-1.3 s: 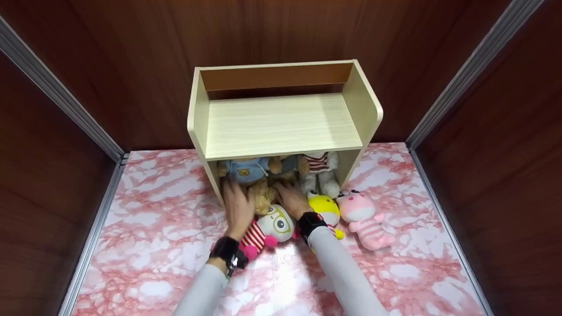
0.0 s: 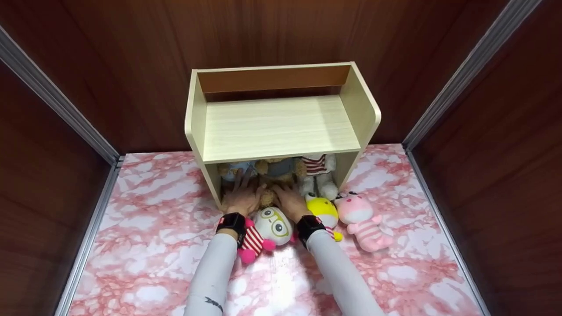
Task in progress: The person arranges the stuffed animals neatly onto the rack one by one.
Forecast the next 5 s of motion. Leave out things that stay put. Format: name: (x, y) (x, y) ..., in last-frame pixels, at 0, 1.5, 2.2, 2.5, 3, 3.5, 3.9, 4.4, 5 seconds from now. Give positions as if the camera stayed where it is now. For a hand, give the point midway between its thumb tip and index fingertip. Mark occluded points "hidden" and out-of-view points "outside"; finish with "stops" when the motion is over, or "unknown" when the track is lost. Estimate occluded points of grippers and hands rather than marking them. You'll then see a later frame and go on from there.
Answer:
pink and white panda plush with glasses: (263, 233) (267, 239) (264, 239) (264, 239) (265, 241) (271, 236) (281, 223) (286, 209) (293, 204)
yellow frog plush: (322, 218) (322, 218) (326, 226) (325, 228) (325, 230) stops
left hand: (265, 177) (274, 217) (253, 217) (256, 226) (261, 236) (267, 236) (275, 225) (280, 213) (289, 209)
right hand: (276, 190) (279, 199) (302, 195) (307, 196) (308, 201) (314, 204) (316, 206) (314, 209) (306, 214)

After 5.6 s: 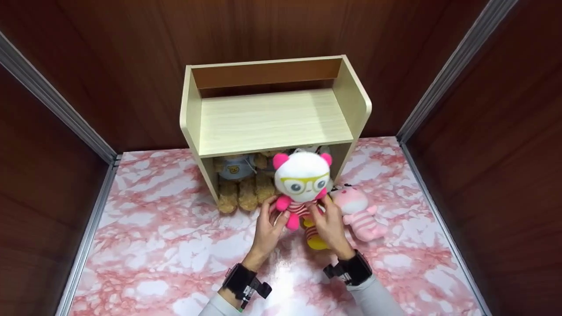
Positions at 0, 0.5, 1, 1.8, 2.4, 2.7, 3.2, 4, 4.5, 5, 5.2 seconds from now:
pink and white panda plush with glasses: (301, 189) (322, 150) (328, 108) (326, 87) (322, 78) stops
yellow frog plush: (314, 230) (314, 230) (314, 230) (314, 230) (314, 230) (314, 230) (314, 230) (314, 230) (314, 230) (314, 230) (313, 217)
left hand: (288, 201) (271, 201) (267, 204) (266, 205) (265, 209) stops
right hand: (313, 194) (333, 164) (338, 125) (335, 103) (333, 96) (333, 93) (339, 104) (348, 157) (345, 177) (333, 189) (327, 193)

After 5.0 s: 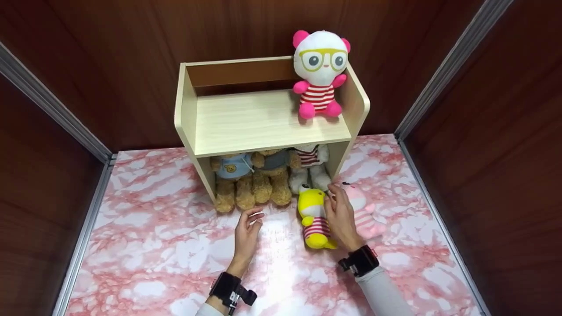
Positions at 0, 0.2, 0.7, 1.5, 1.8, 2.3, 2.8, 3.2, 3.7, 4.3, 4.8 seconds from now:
yellow frog plush: (314, 218) (313, 218) (312, 218) (311, 218) (308, 216) (299, 214) (294, 215) (289, 214) (286, 212) (281, 204) (281, 197)
left hand: (265, 211) (265, 212) (264, 212) (267, 210) (275, 206) (281, 199) (286, 198) (284, 200) (276, 197) (268, 188) (269, 184)
right hand: (332, 188) (326, 191) (316, 197) (316, 198) (311, 197) (302, 199) (297, 203) (295, 205) (306, 202) (300, 210) (298, 205)

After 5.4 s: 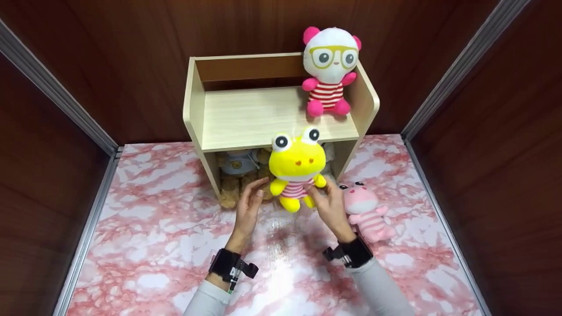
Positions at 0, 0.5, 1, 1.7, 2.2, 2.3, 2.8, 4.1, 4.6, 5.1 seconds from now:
yellow frog plush: (297, 170) (300, 138) (294, 103) (287, 78) (287, 75) (287, 76) (285, 74) stops
left hand: (268, 183) (265, 190) (263, 194) (265, 196) (266, 197) (266, 197) (267, 198) (266, 199) (263, 199) (259, 201)
right hand: (312, 182) (315, 152) (308, 122) (303, 98) (304, 96) (305, 96) (304, 93) (317, 114) (336, 134) (357, 153)

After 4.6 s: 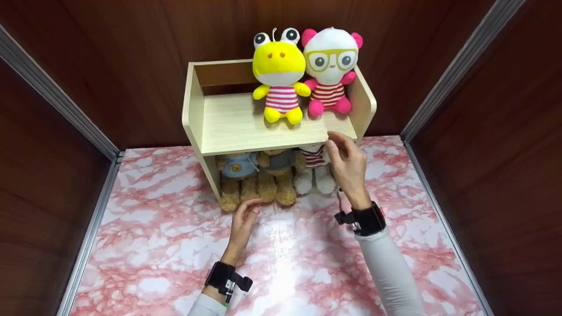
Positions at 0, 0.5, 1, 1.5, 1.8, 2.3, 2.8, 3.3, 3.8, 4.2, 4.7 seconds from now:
pink frog plush: (345, 204) (345, 204) (345, 204) (361, 212) (359, 212) (359, 215) (366, 206) (354, 199) (338, 199) (324, 198) (309, 196)
left hand: (263, 201) (259, 203) (255, 204) (254, 204) (253, 205) (254, 205) (255, 204) (262, 204) (271, 202) (285, 201) (298, 204)
right hand: (334, 135) (356, 153) (369, 172) (379, 190) (375, 194) (371, 200) (383, 194) (373, 192) (358, 192) (346, 191) (329, 190)

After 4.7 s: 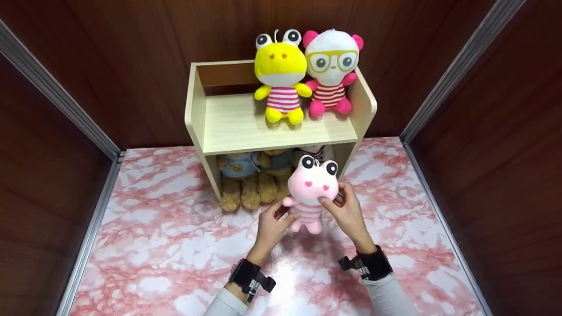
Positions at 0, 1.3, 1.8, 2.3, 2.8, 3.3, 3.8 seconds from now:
pink frog plush: (311, 194) (284, 180) (266, 152) (251, 121) (236, 91) (225, 84) hidden
left hand: (299, 203) (281, 193) (263, 165) (246, 136) (232, 109) (223, 100) unknown

